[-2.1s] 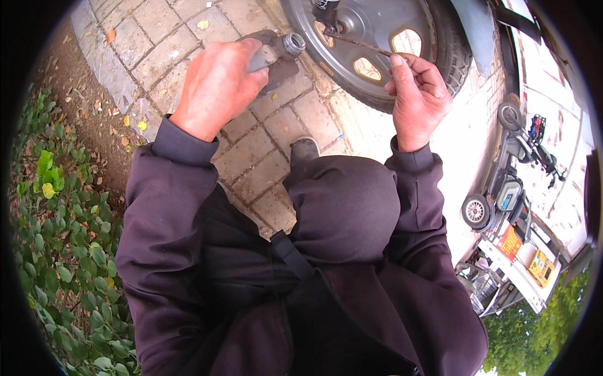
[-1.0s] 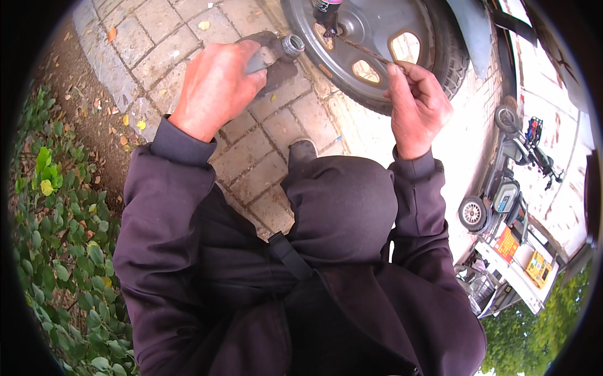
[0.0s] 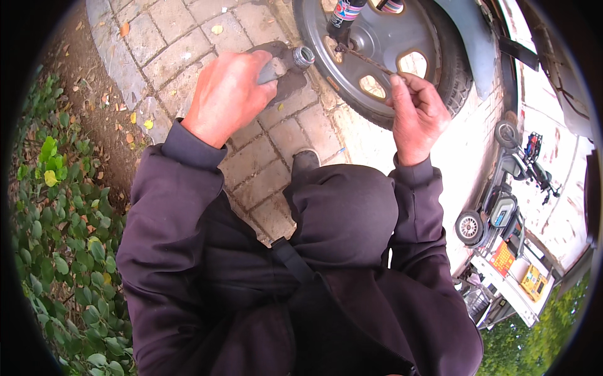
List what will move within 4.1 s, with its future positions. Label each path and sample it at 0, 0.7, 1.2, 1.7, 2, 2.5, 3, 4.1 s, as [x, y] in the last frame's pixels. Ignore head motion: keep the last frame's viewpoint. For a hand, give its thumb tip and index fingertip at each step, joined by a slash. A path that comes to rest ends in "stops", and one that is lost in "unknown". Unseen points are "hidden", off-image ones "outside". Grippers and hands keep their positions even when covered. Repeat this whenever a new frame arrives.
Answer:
dirty gray plastic oil jug: [271, 72] [235, 105] [320, 258] [485, 293] [523, 264] [558, 202] [567, 140] [550, 115]
thin brown stick: [370, 61] [343, 70] [462, 216] [522, 261] [539, 249] [558, 193] [566, 131] [541, 88]
left hand: [268, 83]/[264, 57] [244, 133]/[233, 97] [338, 299]/[334, 266] [473, 317]/[483, 293] [514, 284]/[524, 262] [555, 217]/[559, 198] [567, 153]/[566, 136] [552, 133]/[551, 118]
right hand: [394, 80]/[400, 78] [398, 77]/[395, 73] [493, 220]/[486, 213] [526, 260]/[523, 257] [542, 250]/[540, 246] [560, 195]/[557, 191] [568, 133]/[565, 129] [543, 89]/[539, 85]

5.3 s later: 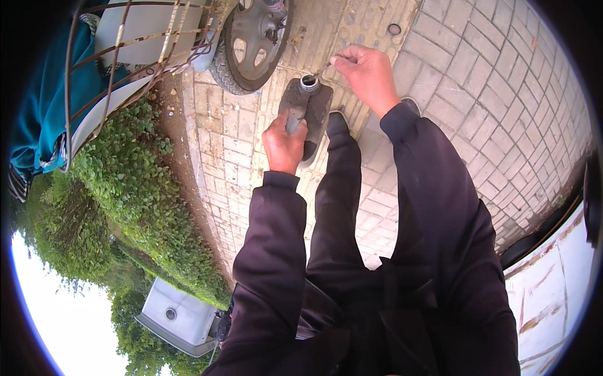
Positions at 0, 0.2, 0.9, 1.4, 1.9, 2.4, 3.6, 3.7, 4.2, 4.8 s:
dirty gray plastic oil jug: [303, 115] [297, 108] [284, 90] [278, 84] [276, 81] [276, 85] [280, 90] stops
thin brown stick: [323, 69] [316, 61] [293, 49] [276, 47] [273, 44] [271, 44] [273, 43] [273, 44] [276, 52] [277, 51]
left hand: [303, 122]/[288, 110] [298, 113]/[282, 105] [278, 90]/[275, 87] [269, 79]/[269, 81] [270, 79]/[269, 81] [271, 82]/[269, 81] [275, 90]/[272, 88] stops
right hand: [333, 60]/[337, 61] [327, 54]/[330, 55] [299, 49]/[302, 50] [280, 55]/[284, 53] [277, 54]/[279, 52] [274, 56]/[278, 55] [275, 53]/[278, 53] [274, 54]/[277, 54] [278, 60]/[280, 60] [280, 59]/[283, 58]

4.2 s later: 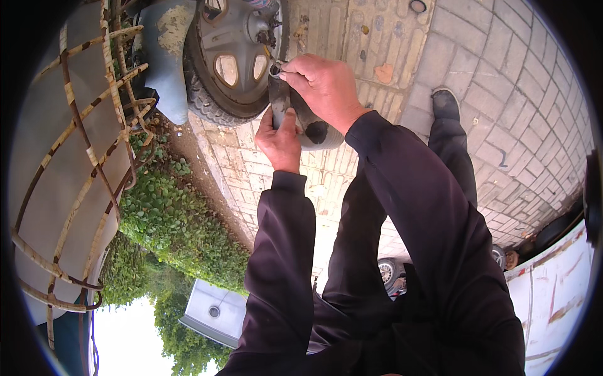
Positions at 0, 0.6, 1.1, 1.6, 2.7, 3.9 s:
thin brown stick: [278, 64] [279, 62] [289, 55] [284, 58] [290, 63] hidden
left hand: [291, 109]/[287, 103] [290, 112]/[287, 109] [291, 112]/[288, 109] [292, 117]/[289, 115] [295, 120]/[291, 117] unknown
right hand: [284, 76]/[287, 74] [286, 73]/[290, 71] [294, 62]/[297, 61] [288, 61]/[291, 58] [296, 72]/[301, 69] unknown

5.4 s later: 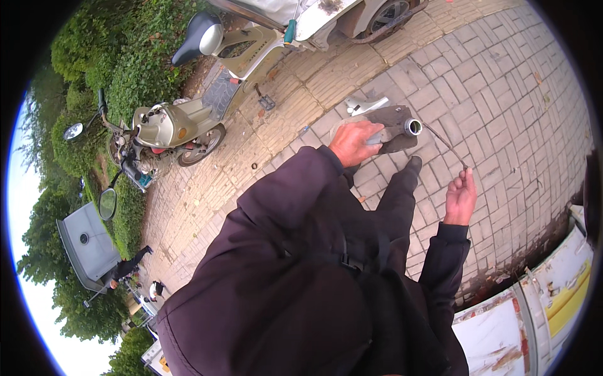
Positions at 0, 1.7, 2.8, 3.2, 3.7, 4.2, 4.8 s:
dirty gray plastic oil jug: [382, 133] [432, 76] [409, 54] [409, 53] [410, 51] [407, 51] [398, 58]
thin brown stick: [446, 144] [454, 65] hidden hidden hidden [416, 43] [407, 45]
left hand: [378, 148]/[380, 128] [434, 88]/[428, 76] [411, 60]/[405, 52] [411, 57]/[407, 52] [411, 57]/[407, 53] [408, 56]/[404, 53] [399, 59]/[393, 53]
right hand: [470, 169]/[466, 171] [462, 64]/[462, 67] [417, 47]/[419, 46] [416, 46]/[418, 45] [418, 43]/[420, 43] [416, 43]/[419, 43] [409, 42]/[412, 42]

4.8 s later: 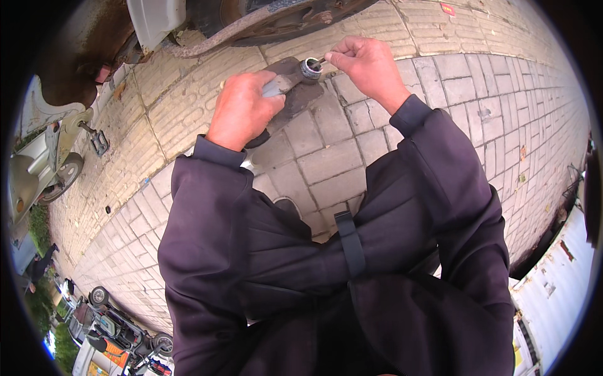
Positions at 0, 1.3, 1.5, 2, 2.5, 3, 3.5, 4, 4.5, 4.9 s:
dirty gray plastic oil jug: [282, 92] [278, 93] [276, 94] [275, 93] [275, 94] [278, 92] [296, 83] [292, 80] [282, 79] [280, 79]
thin brown stick: [320, 61] [338, 21] [325, 26] [328, 25] [326, 25] [337, 34] [321, 54] [322, 49] [334, 38] [332, 38]
left hand: [279, 98]/[274, 78] [272, 78]/[267, 70] [269, 77]/[264, 68] [266, 77]/[261, 69] [266, 78]/[262, 69] [273, 81]/[267, 70] [294, 81]/[286, 63] [287, 77]/[280, 61] [276, 76]/[267, 59] [272, 78]/[262, 61]
right hand: [329, 54]/[337, 56] [351, 22]/[352, 29] [340, 26]/[345, 30] [342, 23]/[346, 30] [343, 21]/[347, 28] [367, 23]/[370, 33] [319, 48]/[329, 55] [328, 41]/[334, 47] [359, 28]/[363, 36] [356, 27]/[361, 35]

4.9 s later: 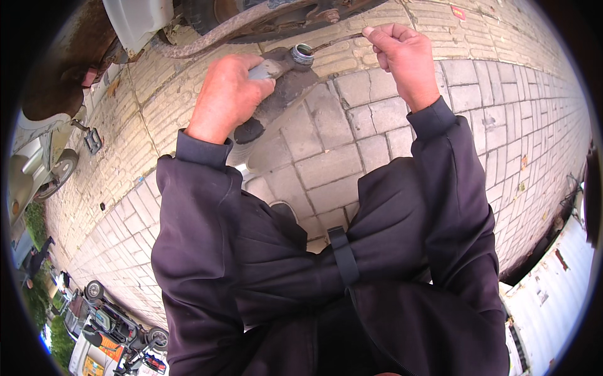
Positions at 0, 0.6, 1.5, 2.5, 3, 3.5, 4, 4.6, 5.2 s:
dirty gray plastic oil jug: [279, 83] [274, 84] [268, 88] [268, 88] [268, 87] [270, 87] [271, 88] [286, 87] [290, 82]
thin brown stick: [338, 39] [355, 24] [338, 20] [333, 23] [330, 22] [346, 20] [344, 21] [322, 56] [338, 47]
left hand: [270, 82]/[260, 62] [265, 81]/[256, 63] [260, 82]/[255, 71] [259, 81]/[253, 69] [259, 82]/[254, 69] [262, 80]/[254, 63] [261, 81]/[256, 66] [276, 88]/[273, 68] [282, 86]/[279, 67]
right hand: [365, 28]/[371, 38] [378, 18]/[381, 25] [349, 18]/[354, 21] [346, 23]/[353, 24] [342, 24]/[348, 22] [360, 22]/[364, 22] [358, 19]/[361, 21] [329, 45]/[338, 53] [352, 37]/[357, 45]

